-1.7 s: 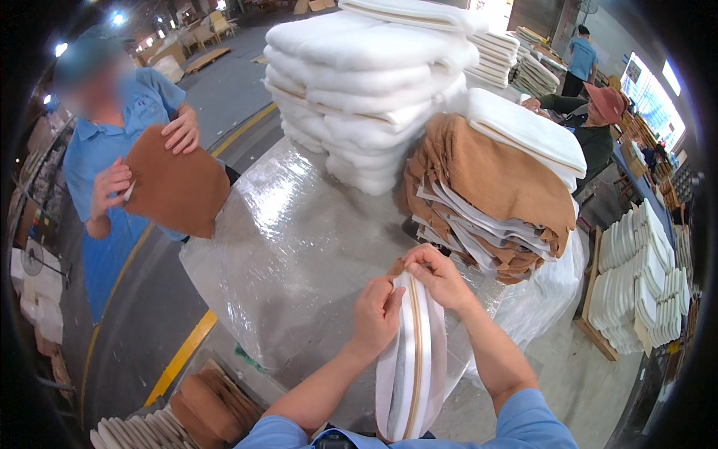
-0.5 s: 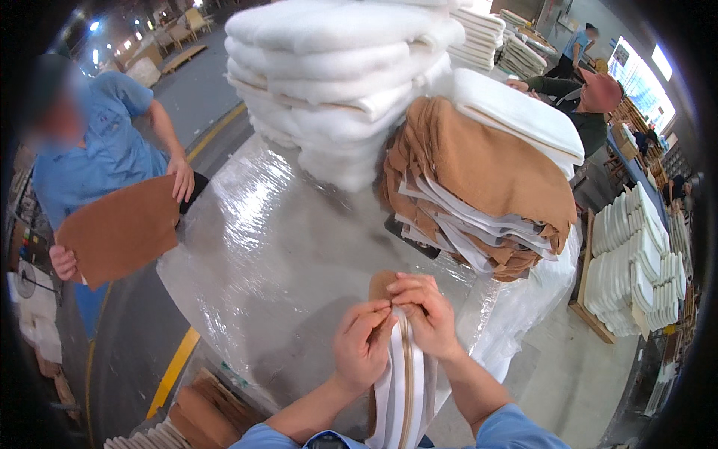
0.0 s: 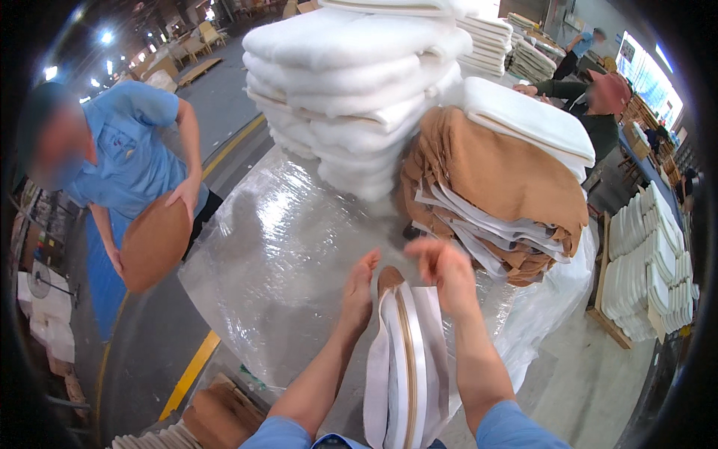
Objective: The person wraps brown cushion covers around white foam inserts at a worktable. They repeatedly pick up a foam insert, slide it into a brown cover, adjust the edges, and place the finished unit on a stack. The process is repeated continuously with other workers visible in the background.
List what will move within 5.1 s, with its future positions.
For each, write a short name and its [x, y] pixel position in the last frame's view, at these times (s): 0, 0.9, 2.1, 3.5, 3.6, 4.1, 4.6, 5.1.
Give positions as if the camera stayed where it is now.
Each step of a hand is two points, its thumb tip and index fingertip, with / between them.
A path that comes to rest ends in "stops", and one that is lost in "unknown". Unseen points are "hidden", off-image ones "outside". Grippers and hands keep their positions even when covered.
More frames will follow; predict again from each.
foam insert in brown cushion cover: [406, 361] [405, 362] [417, 372] [430, 363] [431, 360] [423, 358] [421, 356] [420, 351]
left hand: [361, 262]/[373, 250] [383, 232]/[382, 217] [398, 287]/[395, 275] [487, 262]/[485, 267] [487, 266]/[485, 269] [475, 278]/[473, 274] [403, 252]/[421, 271] [400, 268]/[418, 264]
right hand: [436, 254]/[410, 255] [407, 250]/[389, 217] [400, 279]/[395, 272] [404, 294]/[400, 292] [404, 296]/[400, 295] [402, 307]/[399, 306] [413, 302]/[402, 305] [413, 304]/[402, 306]

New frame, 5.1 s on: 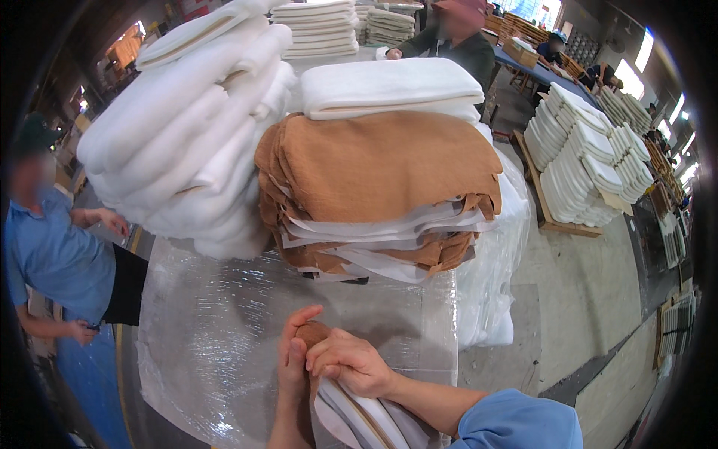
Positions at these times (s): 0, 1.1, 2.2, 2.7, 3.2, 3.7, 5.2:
foam insert in brown cushion cover: [359, 413] [353, 395] [361, 400] [364, 407] [378, 410] [373, 413] [351, 413]
left hand: [293, 340]/[318, 315] [271, 298]/[291, 275] [261, 305]/[284, 283] [259, 319]/[279, 289] [335, 375]/[298, 331] [307, 363]/[303, 355] [364, 362]/[376, 319]
right hand: [324, 372]/[318, 374] [305, 243]/[282, 241] [271, 272]/[250, 273] [280, 310]/[253, 286] [339, 339]/[320, 307] [324, 354]/[303, 341] [308, 377]/[297, 370]

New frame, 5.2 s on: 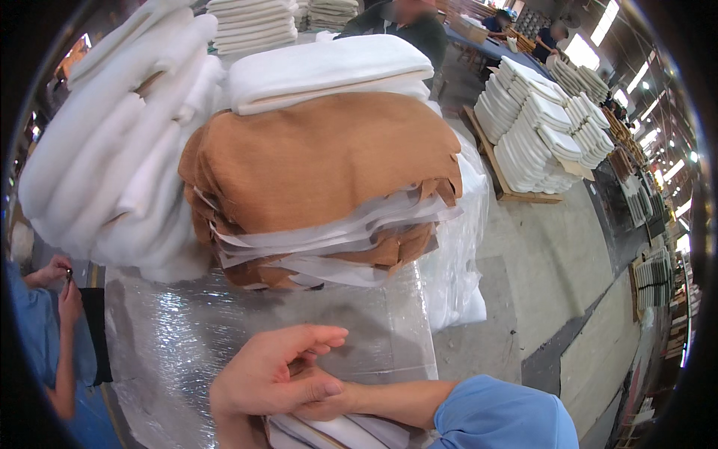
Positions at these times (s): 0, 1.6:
foam insert in brown cushion cover: [334, 432] [360, 436]
left hand: [333, 388]/[339, 336] [255, 357]/[272, 330]
right hand: [279, 404]/[267, 399] [305, 383]/[288, 373]

